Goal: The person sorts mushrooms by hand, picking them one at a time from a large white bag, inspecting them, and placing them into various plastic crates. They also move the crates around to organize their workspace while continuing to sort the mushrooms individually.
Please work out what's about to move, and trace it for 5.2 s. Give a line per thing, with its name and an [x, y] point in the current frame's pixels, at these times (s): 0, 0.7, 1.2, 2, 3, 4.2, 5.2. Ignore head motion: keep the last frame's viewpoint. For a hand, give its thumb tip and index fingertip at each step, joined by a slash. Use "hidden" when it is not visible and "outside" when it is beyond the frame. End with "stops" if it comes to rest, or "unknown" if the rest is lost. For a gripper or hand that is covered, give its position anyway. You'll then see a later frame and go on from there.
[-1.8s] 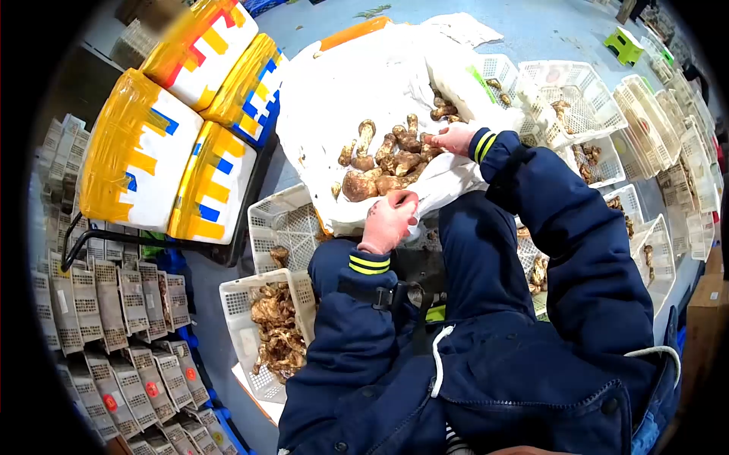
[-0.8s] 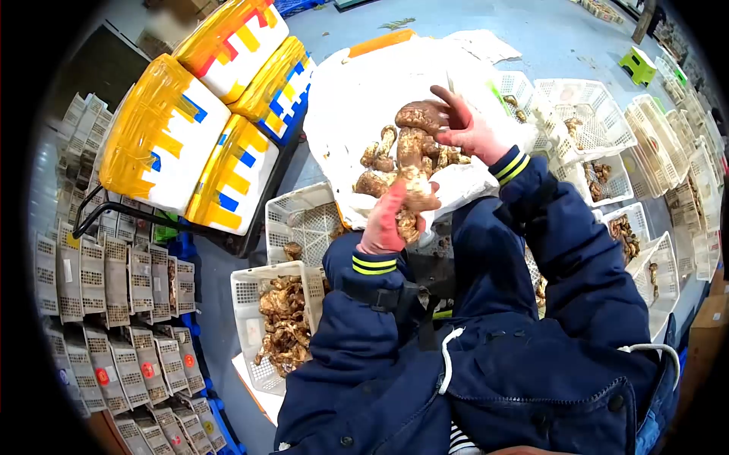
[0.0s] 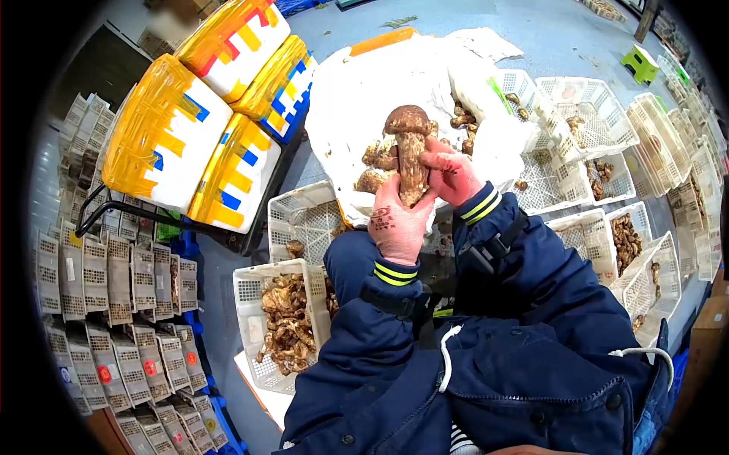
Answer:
small stubby mottled mushroom: hidden hidden hidden [415, 232] [446, 245] [439, 251] [432, 241]
large thick-stemmed brown mushroom: [410, 154] [461, 146] [448, 148] [445, 156] [502, 156] [508, 157] [515, 167]
left hand: [429, 189]/[404, 174] [447, 181]/[439, 172] [446, 184]/[427, 164] [389, 174]/[417, 183] [427, 183]/[467, 201] [421, 195]/[452, 205] [413, 191]/[435, 191]
right hand: [424, 160]/[411, 132] [472, 136]/[445, 125] [465, 142]/[434, 141] [483, 134]/[461, 134] [456, 160]/[442, 153] [460, 153]/[438, 154] [458, 163]/[442, 161]

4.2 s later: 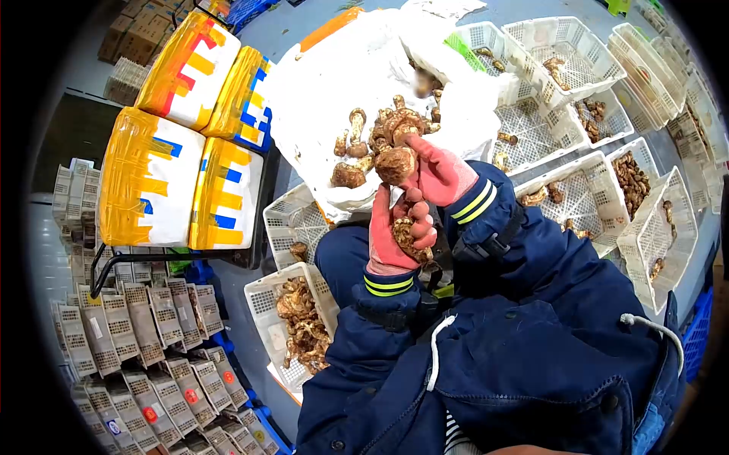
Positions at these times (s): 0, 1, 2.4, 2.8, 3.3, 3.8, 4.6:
small stubby mottled mushroom: [411, 240] [404, 229] [374, 236] [377, 237] [409, 249] hidden hidden
large thick-stemmed brown mushroom: [400, 150] [405, 161] [426, 134] [434, 143] [417, 185] [418, 161] [552, 124]
left hand: [382, 185]/[414, 189] [371, 183]/[400, 175] [338, 192]/[370, 180] [344, 195]/[372, 186] [404, 202]/[429, 198] [421, 197]/[403, 184] [390, 181]/[395, 181]
right hand: [414, 130]/[390, 137] [412, 142]/[397, 143] [434, 134]/[405, 141] [438, 131]/[408, 139] [423, 136]/[410, 124] [420, 164]/[408, 153] [564, 119]/[534, 106]

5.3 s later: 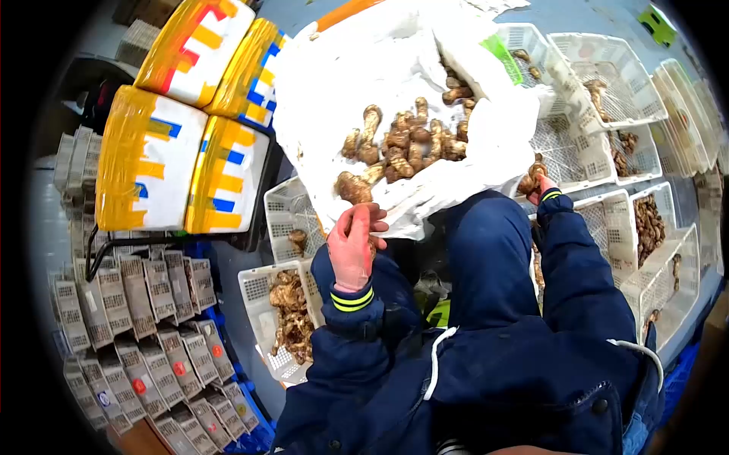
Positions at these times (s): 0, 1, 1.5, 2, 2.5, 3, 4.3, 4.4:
small stubby mottled mushroom: hidden [319, 249] [367, 259] [370, 268] [356, 270] [361, 273] hidden hidden
large thick-stemmed brown mushroom: [532, 176] hidden hidden [525, 212] stops
slender pale-stemmed mushroom: [369, 133] [355, 122] [375, 188] [378, 218] [368, 210] [373, 221] [390, 236] [389, 231]
left hand: [361, 205]/[372, 204] [293, 220]/[306, 210] [350, 216]/[352, 190] [365, 220]/[367, 204] [351, 227]/[341, 199] [345, 224]/[352, 210] [371, 211]/[368, 183] [380, 210]/[372, 187]
right hand: [533, 170]/[529, 172] [359, 117]/[362, 111] [410, 196]/[404, 139] [417, 224]/[397, 196] [423, 218]/[407, 220] [410, 225]/[389, 193] [412, 229]/[396, 228] [405, 236]/[401, 225]

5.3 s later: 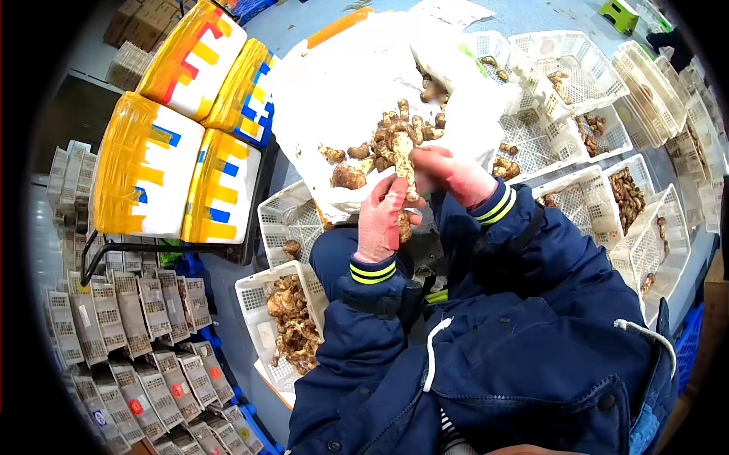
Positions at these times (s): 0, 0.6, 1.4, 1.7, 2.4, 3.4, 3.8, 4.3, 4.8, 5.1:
small stubby mottled mushroom: [403, 226] [408, 232] [363, 226] [349, 224] [367, 197] [321, 213] [312, 225] [321, 223] [372, 231] [355, 231]
slender pale-stemmed mushroom: [403, 158] [416, 160] [430, 149] [526, 133] [516, 146] stops
long mushroom with wide open cap: [350, 175] [350, 175] [350, 175] [350, 175] [350, 175] [350, 175] [341, 183] [323, 122] [350, 180] [322, 190]
left hand: [405, 180]/[407, 172] [415, 185]/[422, 182] [375, 179]/[380, 174] [315, 193]/[334, 182] [337, 185]/[356, 171] [291, 200]/[301, 190] [284, 213]/[295, 205] [298, 200]/[309, 190] [356, 183]/[384, 179] [335, 188]/[357, 182]
right hand: [418, 152]/[410, 157] [422, 153]/[405, 137] [441, 145]/[424, 124] [528, 125]/[520, 119] [384, 201]/[370, 168] [398, 120]/[389, 110] [361, 180]/[334, 174] [341, 96]/[334, 86] [371, 118]/[348, 134] [403, 145]/[389, 155]

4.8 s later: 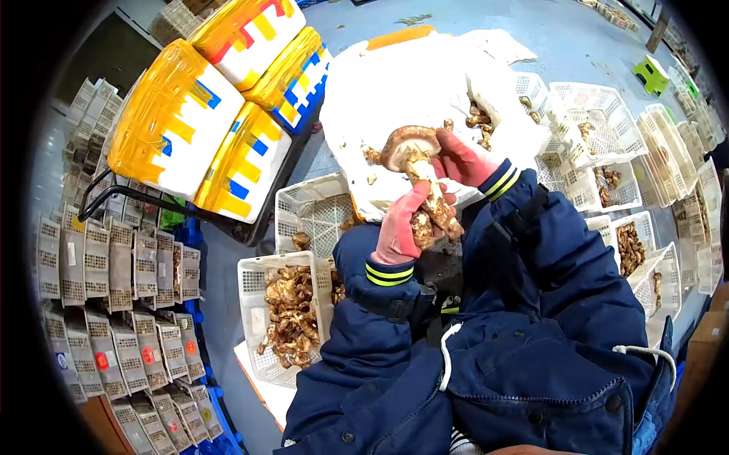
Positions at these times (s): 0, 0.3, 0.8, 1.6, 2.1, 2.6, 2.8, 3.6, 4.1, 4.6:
small stubby mottled mushroom: [421, 229] [402, 227] [397, 220] [413, 216] [452, 204] [433, 201] [412, 199] [365, 208] [356, 214] [360, 213]
long mushroom with wide open cap: [421, 174] [389, 177] [391, 178] [412, 179] [449, 166] [587, 112] [587, 124] [582, 122] stops
small brown-capped mushroom: [372, 155] [372, 155] [372, 155] [372, 155] [372, 155] [372, 155] [372, 155] [372, 155] [372, 155] [361, 136]
left hand: [419, 180]/[441, 183] [394, 181]/[412, 181] [392, 175]/[398, 174] [407, 170]/[419, 166] [449, 157]/[459, 161] [416, 159]/[438, 161] [392, 163]/[409, 162] [339, 181]/[350, 172] [328, 191]/[339, 182] [337, 186]/[347, 177]
right hand: [442, 126]/[414, 135] [463, 157]/[444, 164] [433, 194]/[429, 180] [455, 209]/[443, 199] [485, 201]/[470, 197] [590, 129]/[585, 131] [591, 127]/[588, 127] [479, 81]/[472, 83] [377, 149]/[376, 140] [368, 143]/[370, 136]

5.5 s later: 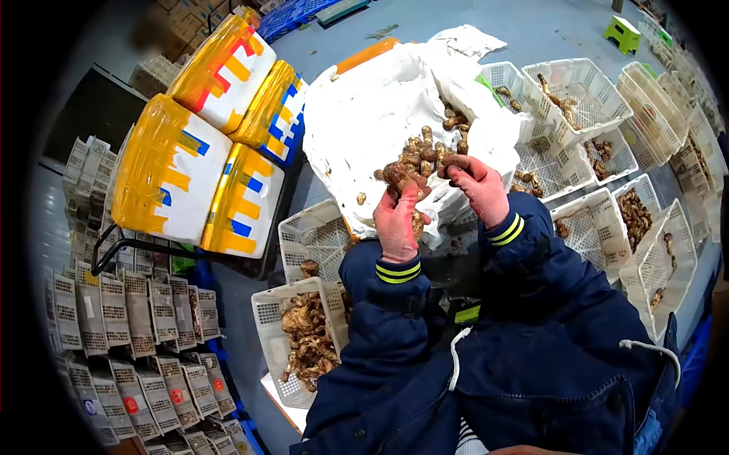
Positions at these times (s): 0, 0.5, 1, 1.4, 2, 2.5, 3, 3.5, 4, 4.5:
small stubby mottled mushroom: [417, 224] [429, 229] [440, 233] [416, 231] [420, 232] [409, 225] [411, 206] [412, 219] [416, 227] [420, 230]
small brown-capped mushroom: [403, 179] [434, 172] [439, 170] [436, 176] [434, 174] [414, 192] [412, 186] [406, 193] [412, 201] [411, 200]
left hand: [411, 180]/[414, 174] [436, 190]/[416, 172] [430, 187]/[446, 194] [402, 192]/[417, 196] [404, 189]/[414, 183] [385, 187]/[409, 179] [381, 187]/[401, 177] [396, 191]/[394, 183] [402, 198]/[401, 188] [413, 200]/[409, 190]
right hand: [453, 170]/[446, 158] [447, 171]/[437, 149] [457, 166]/[439, 146] [444, 183]/[431, 152] [440, 187]/[436, 151] [433, 191]/[425, 171] [433, 194]/[425, 174] [431, 203]/[437, 197] [425, 211]/[424, 193] [427, 209]/[425, 187]

